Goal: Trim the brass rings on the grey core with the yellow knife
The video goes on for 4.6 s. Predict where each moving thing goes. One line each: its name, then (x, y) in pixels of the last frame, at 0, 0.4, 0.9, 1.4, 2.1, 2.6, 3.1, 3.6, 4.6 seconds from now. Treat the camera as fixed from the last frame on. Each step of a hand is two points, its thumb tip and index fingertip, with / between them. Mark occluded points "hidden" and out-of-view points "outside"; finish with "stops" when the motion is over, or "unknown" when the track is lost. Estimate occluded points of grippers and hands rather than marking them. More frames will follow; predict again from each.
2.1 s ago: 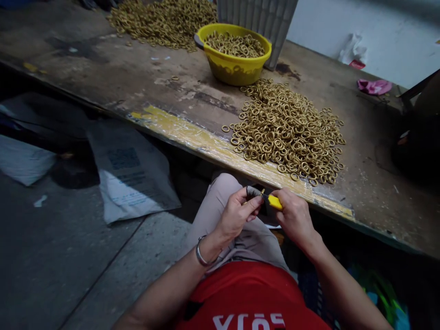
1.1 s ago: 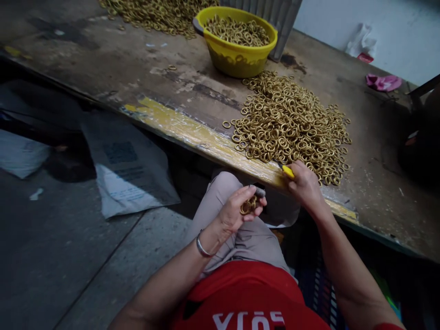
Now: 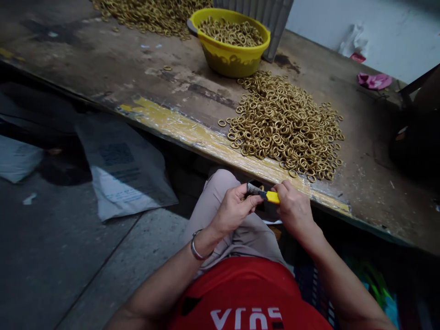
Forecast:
yellow utility knife: (272, 197) (288, 167) (299, 160) (298, 164) (284, 176) (285, 167) (274, 176) (272, 190) (282, 172)
handful of brass rings: hidden hidden (246, 204) (249, 194) (253, 182) (241, 188) hidden hidden hidden
brass ring: hidden hidden hidden (274, 168) (264, 179) hidden hidden hidden hidden
brass ring: hidden hidden hidden hidden hidden (265, 173) (259, 180) (255, 184) (262, 207)
left hand: (265, 202)/(259, 205) (260, 194)/(255, 197) (261, 187)/(258, 194) (265, 177)/(260, 178) (268, 186)/(257, 179) (259, 183)/(253, 183) (259, 185)/(255, 189) (256, 191)/(252, 195) (259, 211)/(254, 213)
right hand: (284, 193)/(279, 192) (297, 174)/(291, 167) (294, 163)/(294, 165) (280, 166)/(282, 171) (268, 176)/(273, 180) (270, 175)/(274, 179) (258, 177)/(267, 178) (270, 191)/(267, 193) (283, 178)/(281, 183)

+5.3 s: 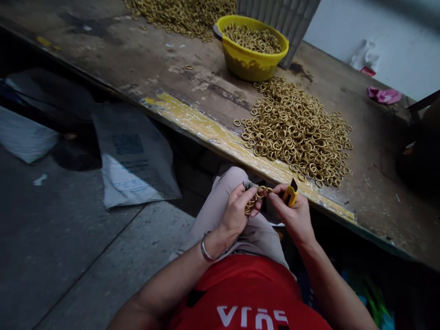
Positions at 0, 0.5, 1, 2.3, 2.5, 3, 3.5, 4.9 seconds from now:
yellow utility knife: (291, 194) (290, 196) (277, 203) (299, 187) (297, 195) (285, 192) (302, 171) (295, 170)
left hand: (258, 187)/(259, 193) (268, 198)/(264, 199) (268, 198)/(262, 200) (281, 196)/(278, 194) (278, 193)/(275, 193) (280, 202)/(275, 206) (277, 196)/(275, 194) (278, 201)/(272, 204)
right hand: (270, 194)/(273, 198) (269, 196)/(270, 198) (279, 203)/(269, 194) (284, 186)/(285, 193) (286, 192)/(286, 201) (297, 194)/(291, 193) (293, 173)/(295, 179) (299, 176)/(298, 173)

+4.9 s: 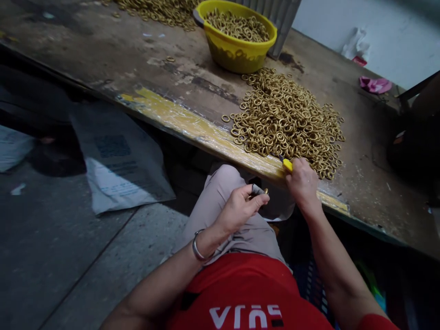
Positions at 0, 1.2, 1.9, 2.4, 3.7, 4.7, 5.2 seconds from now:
yellow utility knife: (287, 165) (271, 194) (277, 148) (283, 184) (280, 151) (280, 184) (271, 199)
left hand: (269, 198)/(263, 202) (264, 190)/(259, 195) (266, 191)/(263, 192) (266, 190)/(261, 193) (262, 192)/(259, 191) (264, 201)/(263, 200) (264, 199)/(262, 200)
right hand: (291, 171)/(290, 168) (275, 195)/(267, 192) (277, 152)/(280, 154) (268, 188)/(270, 193) (289, 155)/(285, 151) (266, 186)/(272, 196) (271, 193)/(273, 197)

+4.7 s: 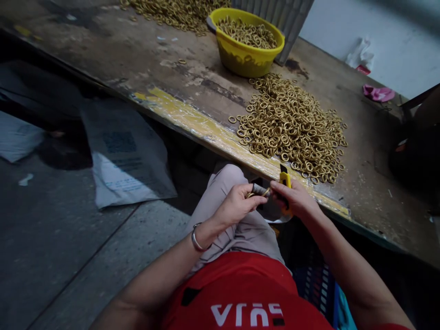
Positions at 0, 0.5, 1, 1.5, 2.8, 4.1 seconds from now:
yellow utility knife: (285, 184) (275, 199) (285, 163) (293, 174) (283, 159) (277, 198)
brass ring: hidden hidden hidden (271, 177) (266, 192) hidden
left hand: (268, 199)/(267, 199) (268, 197)/(266, 198) (269, 204)/(264, 208) (259, 178)/(257, 185) (271, 194)/(263, 199) (268, 196)/(264, 201)
right hand: (270, 185)/(276, 196) (275, 193)/(276, 197) (290, 169)/(286, 166) (278, 174)/(277, 179) (288, 164)/(286, 162) (278, 197)/(272, 195)

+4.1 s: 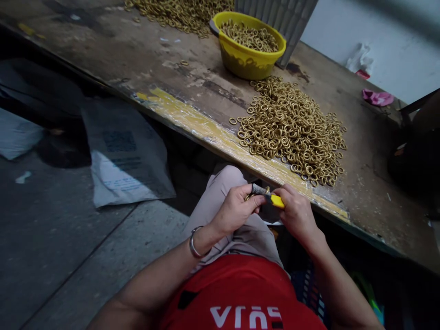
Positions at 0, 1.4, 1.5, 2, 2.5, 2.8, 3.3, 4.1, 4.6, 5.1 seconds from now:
yellow utility knife: (276, 201) (279, 191) (283, 185) (272, 200) (294, 174) (292, 169) (291, 189) (296, 178) (308, 161) (313, 179)
handful of brass rings: (247, 197) (247, 197) (246, 195) (250, 196) (251, 202) (250, 201) (252, 209) (259, 213) hidden hidden
brass ring: hidden hidden hidden hidden hidden hidden (269, 193) (275, 211) hidden hidden
left hand: (268, 198)/(263, 203) (262, 195)/(261, 196) (261, 194)/(259, 197) (264, 197)/(261, 200) (268, 201)/(263, 205) (263, 189)/(260, 192) (268, 199)/(266, 202) (272, 211)/(267, 214) (270, 201)/(269, 202) (276, 189)/(272, 192)
right hand: (278, 200)/(271, 197) (267, 184)/(270, 192) (269, 185)/(270, 195) (276, 199)/(273, 200) (299, 181)/(295, 177) (294, 173)/(290, 174) (274, 190)/(272, 198) (300, 186)/(294, 183) (302, 161)/(302, 166) (294, 177)/(293, 183)

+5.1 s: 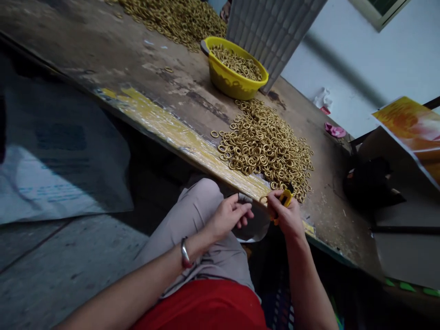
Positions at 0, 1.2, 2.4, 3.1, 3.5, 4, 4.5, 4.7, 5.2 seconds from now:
yellow utility knife: (285, 198) (278, 199) (265, 215) (278, 191) (281, 201) (261, 218) (278, 201) (274, 189) (276, 200)
brass ring: (264, 200) (257, 227) hidden hidden hidden hidden hidden hidden hidden
brass ring: hidden hidden hidden hidden (262, 200) (252, 207) (260, 225) (256, 217) hidden
left hand: (252, 206)/(248, 209) (253, 229)/(247, 234) (263, 211)/(256, 215) (258, 210)/(251, 212) (258, 208)/(254, 206) (254, 212)/(249, 215) (260, 231)/(255, 233) (260, 220)/(253, 224) (250, 206)/(248, 208)
right hand: (269, 195)/(269, 201) (281, 208)/(275, 204) (267, 218)/(257, 208) (279, 193)/(280, 195) (267, 198)/(267, 206) (259, 217)/(256, 221) (281, 207)/(276, 202) (280, 196)/(276, 190) (264, 196)/(265, 206)

